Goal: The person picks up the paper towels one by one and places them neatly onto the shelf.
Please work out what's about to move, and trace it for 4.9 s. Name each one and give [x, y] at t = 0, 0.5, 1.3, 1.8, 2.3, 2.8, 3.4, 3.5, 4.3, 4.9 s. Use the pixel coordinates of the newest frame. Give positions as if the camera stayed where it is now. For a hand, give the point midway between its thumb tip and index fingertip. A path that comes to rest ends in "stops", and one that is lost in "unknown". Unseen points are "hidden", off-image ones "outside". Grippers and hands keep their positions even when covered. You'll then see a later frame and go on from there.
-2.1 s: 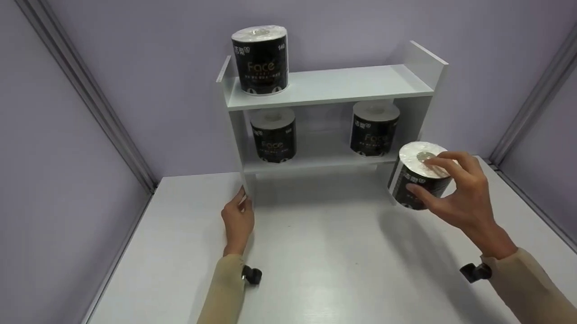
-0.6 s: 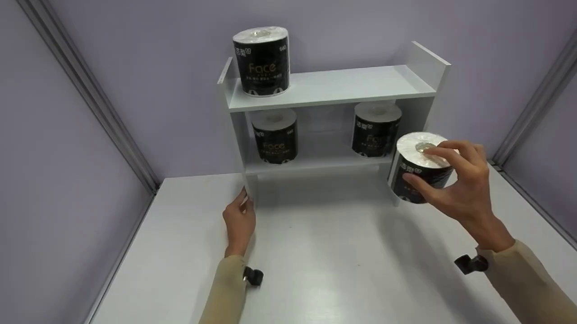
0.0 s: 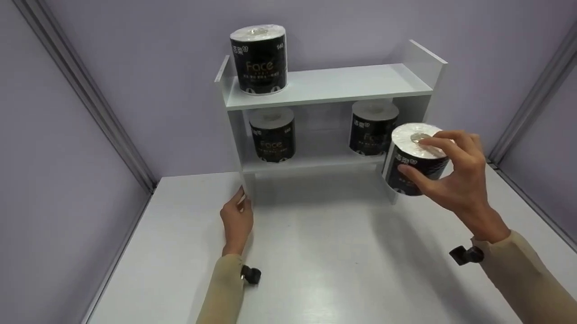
black-wrapped paper roll: [415, 159] [410, 149] [406, 141] [406, 138] [405, 136] [406, 132] [404, 127] [404, 127] [401, 121] [402, 112]
right hand: [410, 156] [405, 144] [399, 135] [399, 132] [398, 131] [399, 125] [398, 119] [398, 119] [395, 113] [397, 102]

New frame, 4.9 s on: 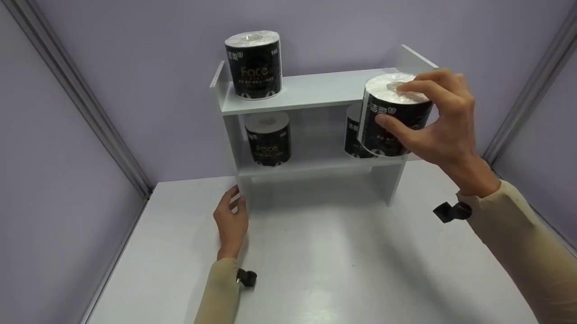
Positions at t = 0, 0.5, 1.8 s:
black-wrapped paper roll: [394, 115] [394, 108] [395, 96]
right hand: [389, 106] [389, 98] [388, 86]

